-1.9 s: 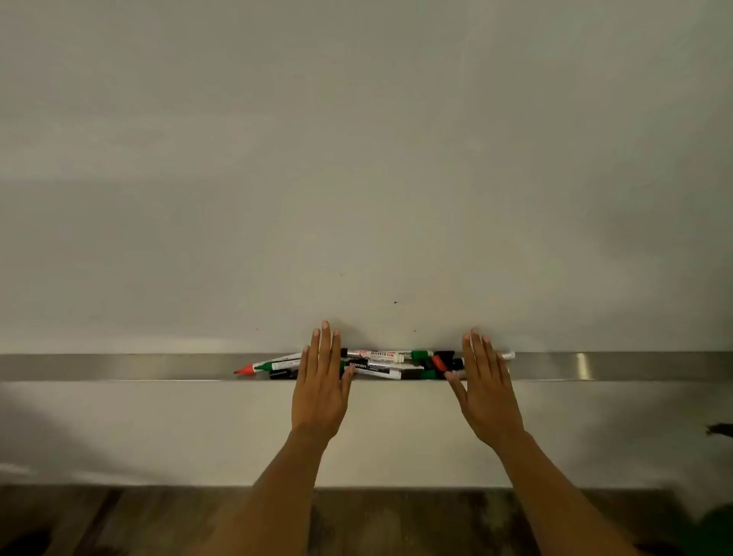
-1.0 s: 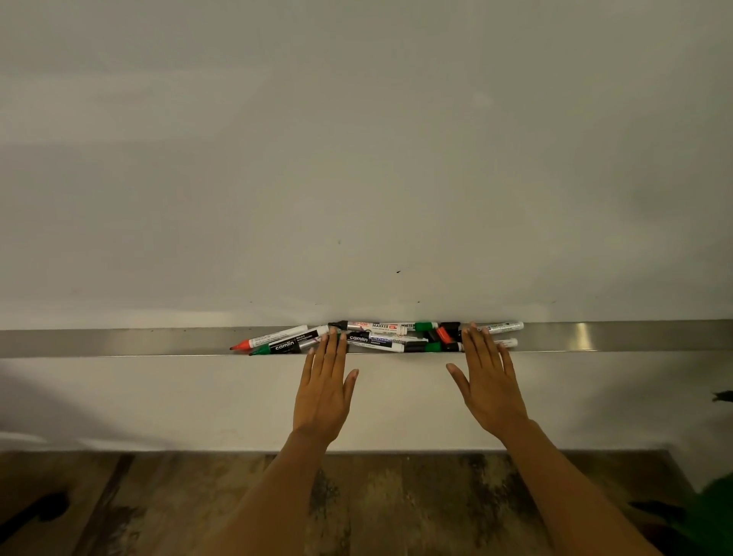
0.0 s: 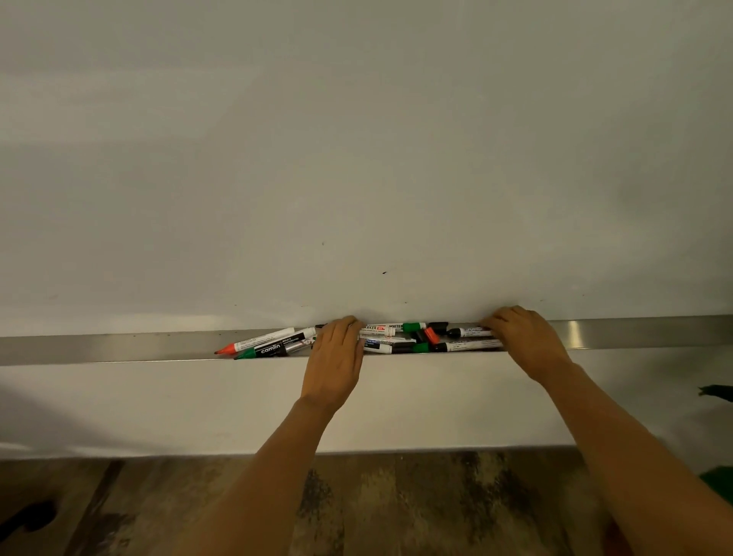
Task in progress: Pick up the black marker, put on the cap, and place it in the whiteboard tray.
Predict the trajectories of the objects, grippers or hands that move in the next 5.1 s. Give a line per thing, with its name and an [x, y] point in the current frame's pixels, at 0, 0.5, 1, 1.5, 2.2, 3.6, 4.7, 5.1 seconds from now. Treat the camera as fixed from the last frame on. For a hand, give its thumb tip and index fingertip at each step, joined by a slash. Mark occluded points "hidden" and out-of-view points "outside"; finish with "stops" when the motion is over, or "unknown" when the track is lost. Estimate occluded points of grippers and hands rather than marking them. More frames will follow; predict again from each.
black marker: [478, 331] [483, 317] [476, 298] [454, 274] [426, 241] [491, 333] stops
black marker cap: hidden hidden hidden [382, 277] [379, 238] [466, 332] stops
black marker: [470, 345] [470, 345] [470, 345] [470, 345] [470, 345] [470, 345] [481, 323] [490, 317]
left hand: [359, 340]/[361, 324] [407, 347]/[405, 332] [408, 339]/[409, 331] [383, 271]/[391, 263] [377, 240]/[381, 229] [379, 301]/[380, 298] [409, 327]/[414, 320] [422, 330]/[432, 323]
right hand: [498, 333]/[483, 320] [508, 330]/[501, 318] [493, 311]/[487, 297] [469, 279]/[457, 266] [437, 244]/[424, 227] [510, 339]/[492, 328] [479, 328]/[478, 322] [486, 321]/[485, 314]

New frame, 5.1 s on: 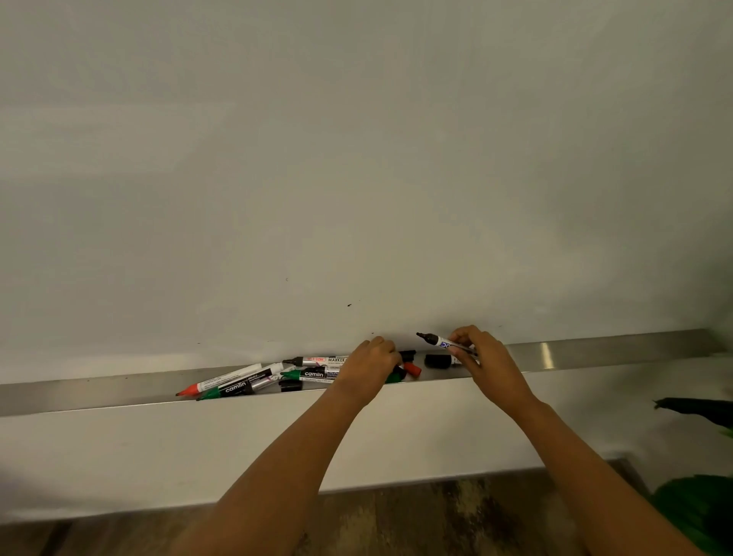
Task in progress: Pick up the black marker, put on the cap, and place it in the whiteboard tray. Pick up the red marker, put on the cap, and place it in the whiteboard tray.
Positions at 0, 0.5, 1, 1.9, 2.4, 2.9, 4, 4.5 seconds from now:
black marker: [449, 345] [451, 336] [428, 290] [374, 262] [424, 305] [464, 369] [479, 371] [479, 371]
black marker cap: hidden [399, 359] [357, 289] [340, 260] [395, 303] [442, 372] stops
red marker cap: [411, 369] [411, 369] [411, 369] [411, 369] [411, 369] [411, 369] [360, 340] [242, 340]
left hand: [390, 359]/[400, 351] [390, 356]/[395, 346] [360, 297]/[365, 270] [333, 261]/[340, 243] [340, 296]/[339, 288] [335, 339]/[339, 335] [304, 344]/[307, 348] [248, 328]/[255, 333]
right hand: [450, 348]/[449, 341] [453, 342]/[448, 330] [433, 295]/[424, 280] [383, 264]/[371, 246] [426, 308]/[420, 298] [473, 373]/[461, 363] [356, 345]/[363, 336] [281, 348]/[278, 331]

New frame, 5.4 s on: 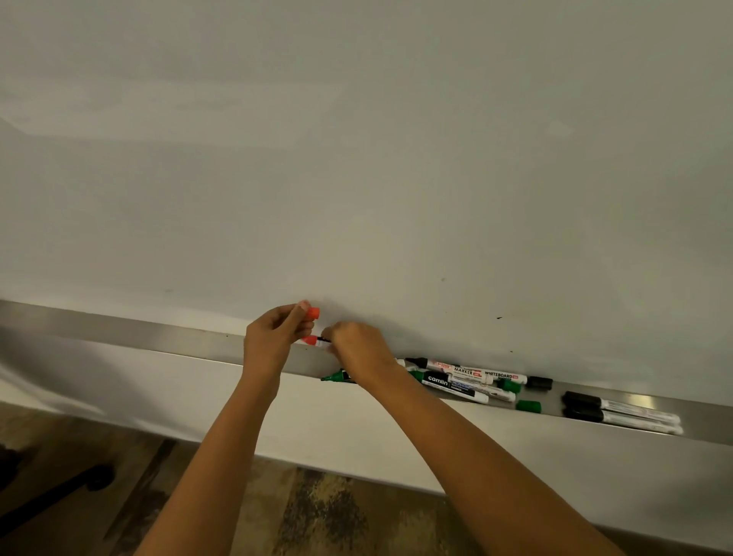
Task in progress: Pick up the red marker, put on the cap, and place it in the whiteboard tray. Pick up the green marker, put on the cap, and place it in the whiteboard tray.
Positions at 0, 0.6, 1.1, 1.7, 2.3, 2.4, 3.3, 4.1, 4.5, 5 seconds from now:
red marker: [328, 343] [484, 327] [572, 349] [546, 352] [354, 337] [335, 343] [322, 369] stops
red marker cap: [312, 313] [381, 291] [473, 306] [484, 326] [321, 337] [306, 345] [290, 368] stops
green marker: [338, 376] [338, 376] [338, 376] [338, 376] [338, 376] [338, 376] [367, 370] [394, 337] [457, 314] [470, 341]
green marker cap: [507, 385] [507, 385] [507, 385] [507, 385] [507, 385] [507, 385] [504, 383] [526, 375] [481, 337] [484, 361]
left hand: [301, 300]/[306, 306] [366, 279]/[373, 273] [447, 287]/[456, 280] [455, 307]/[461, 302] [327, 341]/[332, 328] [308, 349]/[313, 339] [351, 358]/[356, 354] [389, 346]/[390, 332] [467, 322]/[467, 331] [485, 345]/[478, 324]
right hand: [335, 343]/[331, 338] [458, 309]/[452, 289] [517, 310]/[506, 287] [512, 323]/[499, 305] [499, 350]/[493, 337] [505, 358]/[496, 347] [514, 383]/[502, 372] [527, 380]/[518, 373] [480, 346]/[486, 324] [490, 333]/[466, 308]

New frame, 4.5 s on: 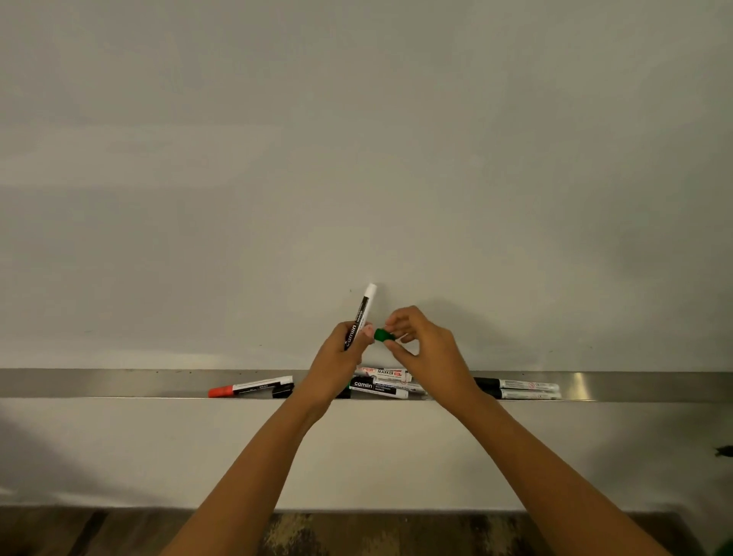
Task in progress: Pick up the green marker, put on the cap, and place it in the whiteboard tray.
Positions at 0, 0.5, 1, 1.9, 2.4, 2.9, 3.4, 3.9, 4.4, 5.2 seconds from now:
green marker: [360, 318] [374, 341] [416, 309] [441, 305] [430, 309] [425, 314] [416, 322] [282, 351] [251, 374] [246, 378]
green marker cap: [384, 335] [389, 356] [359, 327] [393, 308] [376, 301] [388, 314] [387, 323] hidden hidden [217, 382]
green marker cap: [441, 395] [441, 395] [441, 395] [441, 395] [441, 395] [441, 395] [441, 395] [441, 395] [440, 393] [381, 347]
left hand: [371, 324]/[374, 332] [387, 341]/[383, 325] [352, 321]/[356, 311] [394, 314]/[399, 303] [376, 296]/[383, 299] [388, 311]/[391, 305] [394, 323]/[398, 309] [247, 365]/[257, 351] [217, 386]/[229, 372] [376, 343]/[381, 350]
right hand: [384, 343]/[386, 324] [389, 330]/[366, 311] [431, 311]/[414, 296] [402, 304]/[401, 292] [418, 309]/[414, 299] [415, 312]/[412, 302] [402, 319]/[402, 313] [435, 354]/[429, 350] [439, 390]/[434, 386] [372, 353]/[374, 335]

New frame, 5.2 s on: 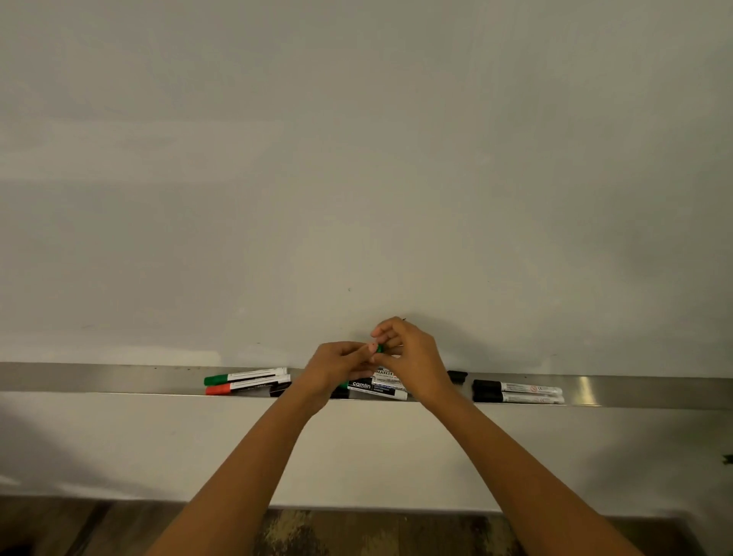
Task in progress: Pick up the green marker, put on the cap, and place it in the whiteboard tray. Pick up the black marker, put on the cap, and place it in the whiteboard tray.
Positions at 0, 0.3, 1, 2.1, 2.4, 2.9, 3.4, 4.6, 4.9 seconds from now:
green marker: [372, 389] [372, 389] [372, 367] [407, 310] [418, 326] [506, 399] [526, 381] [548, 393] [548, 393]
green marker cap: [380, 347] [349, 343] [339, 327] [380, 306] [392, 320] [475, 394] [496, 375] stops
black marker: [386, 375] [386, 375] [386, 375] [386, 375] [386, 375] [386, 375] [386, 375] [386, 375] [393, 395]
black marker cap: [457, 376] [457, 376] [457, 376] [457, 376] [457, 376] [457, 376] [457, 376] [404, 354] [371, 338]
left hand: [376, 343]/[380, 351] [355, 345]/[356, 337] [336, 323]/[341, 321] [370, 298]/[378, 295] [381, 313]/[384, 307] [350, 363]/[354, 360] [354, 375]/[359, 372] [399, 344]/[400, 347] [368, 334]/[372, 331]
right hand: [371, 354]/[373, 336] [373, 376]/[373, 361] [378, 371]/[378, 362] [413, 307]/[405, 294] [421, 323]/[411, 311] [506, 396]/[494, 386] [537, 389]/[524, 377] [405, 357]/[403, 342] [405, 395]/[408, 381]

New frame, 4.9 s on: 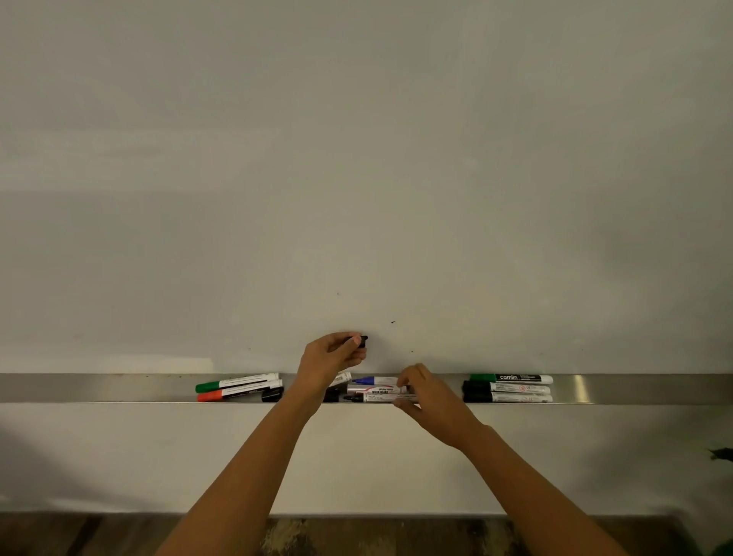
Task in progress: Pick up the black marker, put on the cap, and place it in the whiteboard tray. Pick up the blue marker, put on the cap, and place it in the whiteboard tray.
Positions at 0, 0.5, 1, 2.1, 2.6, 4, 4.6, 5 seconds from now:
black marker: [381, 397] [385, 378] [424, 325] [429, 319] [521, 371] [462, 378] stops
black marker cap: [360, 340] [343, 335] [358, 316] [392, 304] [487, 362] hidden [406, 379] [406, 379]
blue marker: [380, 381] [380, 381] [380, 381] [380, 381] [380, 381] [388, 382] [393, 362] [443, 312]
white marker cap: hidden hidden hidden hidden hidden [312, 379] [312, 363] [344, 310]
left hand: [357, 338]/[361, 334] [341, 334]/[346, 328] [353, 313]/[360, 306] [389, 302]/[398, 288] [370, 344]/[374, 338] [301, 381]/[305, 378] [310, 364]/[308, 359] [334, 301]/[342, 300]
right hand: [395, 397]/[398, 383] [414, 387]/[392, 371] [430, 326]/[421, 314] [428, 307]/[417, 299] [525, 371]/[510, 362] [402, 383]/[396, 379] [407, 369]/[402, 359] [432, 328]/[426, 306]

